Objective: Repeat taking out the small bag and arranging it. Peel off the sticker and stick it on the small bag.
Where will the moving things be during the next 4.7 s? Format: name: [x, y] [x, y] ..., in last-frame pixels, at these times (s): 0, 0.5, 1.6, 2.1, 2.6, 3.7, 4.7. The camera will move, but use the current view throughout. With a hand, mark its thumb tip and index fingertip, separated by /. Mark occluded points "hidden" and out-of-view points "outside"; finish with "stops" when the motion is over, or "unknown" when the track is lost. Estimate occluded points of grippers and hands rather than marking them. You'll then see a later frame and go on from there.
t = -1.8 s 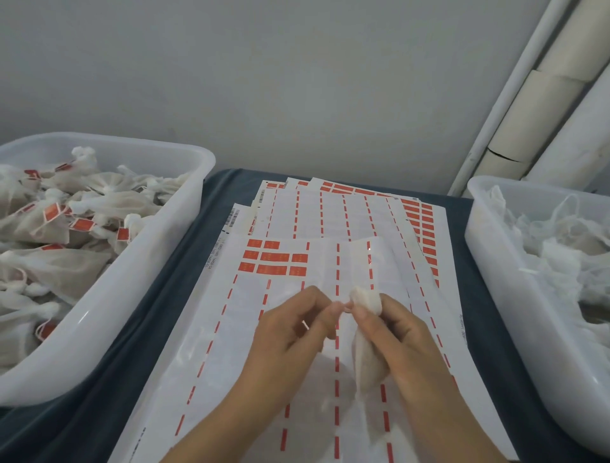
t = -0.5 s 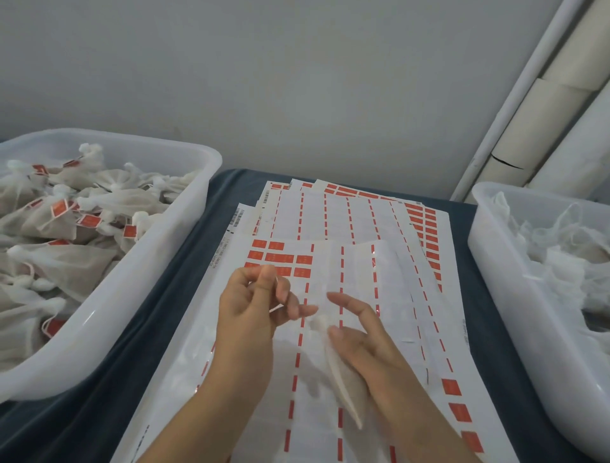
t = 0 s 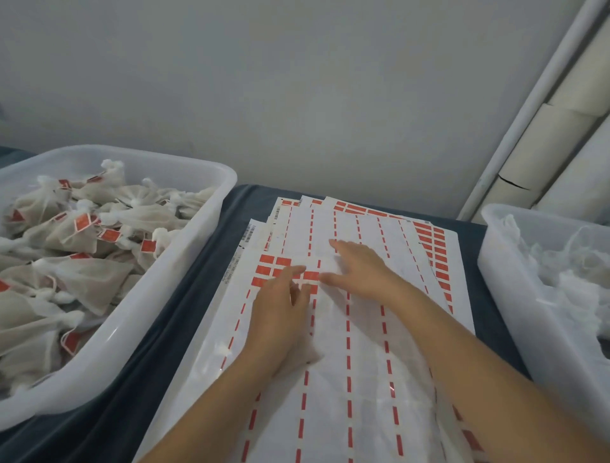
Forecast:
small white drawstring bag: [301, 353] hidden hidden hidden hidden hidden [330, 354]
red two-panel sticker: [311, 270] [311, 263] [284, 271] [335, 267] [370, 300] [454, 259] [381, 334]
white sticker backing sheet: [329, 368] [319, 350] [325, 358] [352, 388] stops
left hand: [309, 280]/[304, 257] [318, 279]/[307, 252] [307, 270]/[298, 261] [334, 283]/[325, 283] [368, 318]/[357, 315] [396, 331]/[390, 326] [368, 324]/[372, 337]
right hand: [313, 274]/[327, 237] [324, 267]/[322, 264] [319, 260]/[315, 251] [340, 219]/[345, 249] [377, 295]/[376, 299] [394, 320]/[444, 272] [395, 336]/[383, 335]

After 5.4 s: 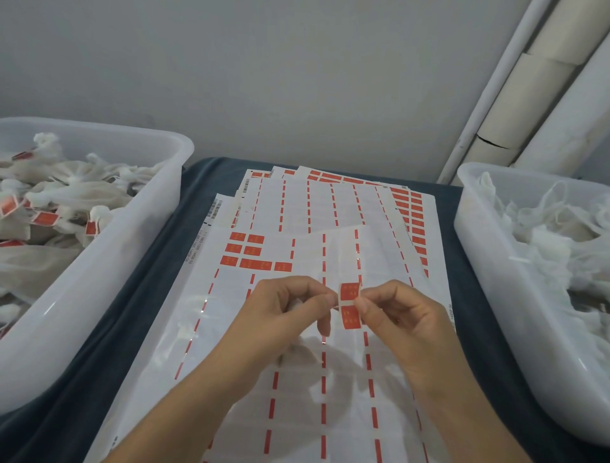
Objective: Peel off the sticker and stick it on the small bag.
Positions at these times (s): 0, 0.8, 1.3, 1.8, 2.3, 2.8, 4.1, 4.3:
small white drawstring bag: [294, 339] [299, 352] [304, 351] [305, 314] [307, 339] [309, 368] [318, 373] [322, 377]
red two-panel sticker: [350, 305] [341, 293] [349, 302] [357, 302] [361, 314] [345, 288] [355, 301] [352, 302]
left hand: [339, 290]/[344, 311] [339, 291]/[337, 307] [346, 294]/[346, 307] [365, 320]/[344, 252] [359, 324]/[362, 300] [338, 291]/[348, 285] [348, 302]/[353, 293] [348, 301]/[350, 299]
right hand: [357, 307]/[351, 298] [352, 298]/[336, 285] [363, 301]/[349, 292] [368, 294]/[352, 291] [366, 303]/[361, 304] [354, 312]/[349, 287] [363, 311]/[359, 299] [356, 312]/[354, 303]

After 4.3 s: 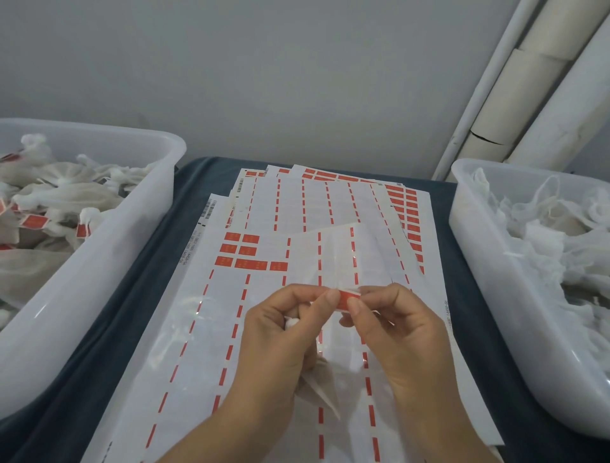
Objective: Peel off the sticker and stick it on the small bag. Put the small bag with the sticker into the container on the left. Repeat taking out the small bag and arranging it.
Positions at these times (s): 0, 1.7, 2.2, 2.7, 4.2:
small white drawstring bag: [317, 377] hidden [38, 278] stops
small white drawstring bag: hidden hidden [558, 255] [447, 241] [312, 382]
red two-panel sticker: [347, 301] hidden [41, 245] stops
right hand: [351, 311]/[349, 301] [594, 230]/[591, 215] [536, 237]/[549, 246] [487, 229]/[453, 226] [348, 308]/[346, 313]

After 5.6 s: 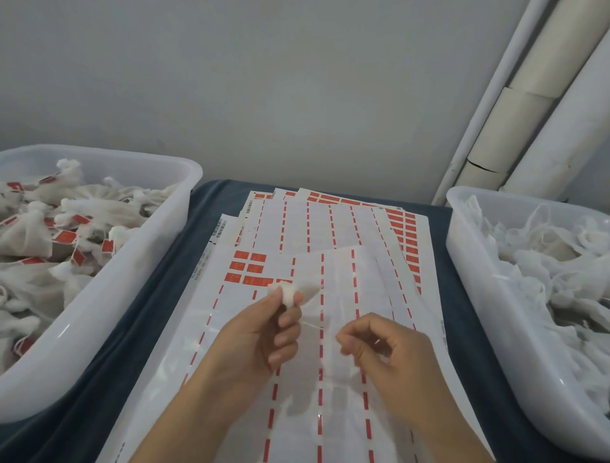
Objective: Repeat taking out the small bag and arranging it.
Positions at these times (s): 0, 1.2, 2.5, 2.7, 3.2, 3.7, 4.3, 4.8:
small white drawstring bag: [289, 301] [354, 368] [332, 377] [332, 365] [353, 342] [349, 351] [338, 368] [204, 319]
left hand: [287, 288]/[314, 302] [359, 348]/[362, 346] [334, 319]/[323, 304] [337, 320]/[332, 307] [338, 315]/[333, 306] [346, 321]/[338, 330] [282, 287]/[290, 285] [284, 279]/[277, 259]
right hand: [333, 335]/[335, 341] [352, 324]/[345, 312] [341, 344]/[305, 352] [337, 327]/[305, 336] [359, 316]/[337, 321] [351, 326]/[328, 327] [325, 341]/[319, 310] [291, 276]/[307, 237]

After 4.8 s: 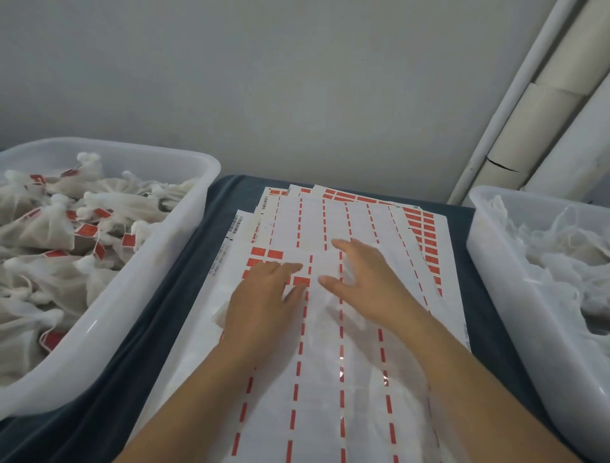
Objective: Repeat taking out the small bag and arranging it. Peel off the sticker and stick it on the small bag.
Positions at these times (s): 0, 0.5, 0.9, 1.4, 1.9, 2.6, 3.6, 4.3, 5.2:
small white drawstring bag: [223, 316] [226, 318] [228, 320] [228, 316] [228, 318] hidden hidden [311, 353] [313, 330]
red two-panel sticker: [296, 281] [299, 278] [304, 278] [300, 272] [299, 272] [269, 271] [385, 267] [407, 274] [367, 328]
white sticker backing sheet: [322, 368] [318, 345] [319, 345] [319, 347] [322, 348] [327, 348] [344, 382] stops
left hand: [304, 279]/[296, 257] [309, 290]/[302, 262] [311, 294]/[307, 282] [310, 301]/[304, 284] [308, 297]/[303, 283] [295, 264]/[287, 260] [357, 325]/[364, 267] [356, 313]/[361, 315] [354, 318]/[356, 326]
right hand: [311, 275]/[326, 235] [314, 273]/[317, 257] [316, 270]/[311, 258] [315, 263]/[308, 252] [308, 267]/[298, 240] [309, 269]/[306, 239] [334, 333]/[362, 268] [373, 310]/[398, 273] [364, 328]/[359, 327]

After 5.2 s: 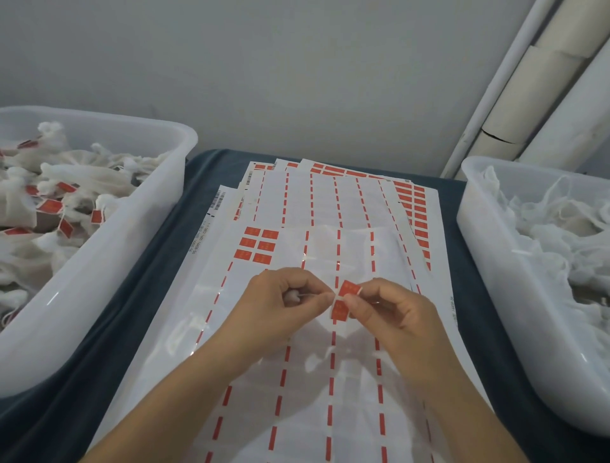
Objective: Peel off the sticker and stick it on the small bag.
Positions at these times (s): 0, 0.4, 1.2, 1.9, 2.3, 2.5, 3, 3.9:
small white drawstring bag: [293, 305] [294, 304] [281, 332] [291, 338] [302, 307] [303, 316] [304, 344] [314, 363]
red two-panel sticker: [345, 301] [346, 304] [331, 285] [346, 292] [355, 290] [350, 291] [343, 280] [352, 283]
left hand: [336, 292]/[337, 300] [339, 290]/[342, 301] [327, 283]/[324, 301] [342, 288]/[341, 307] [361, 297]/[341, 251] [356, 307]/[360, 269] [342, 288]/[349, 274] [345, 291]/[358, 291]
right hand: [345, 301]/[341, 301] [343, 308]/[341, 303] [406, 258]/[409, 231] [360, 290]/[353, 283] [365, 285]/[368, 276] [362, 286]/[369, 272] [392, 266]/[413, 246] [361, 295]/[352, 276]

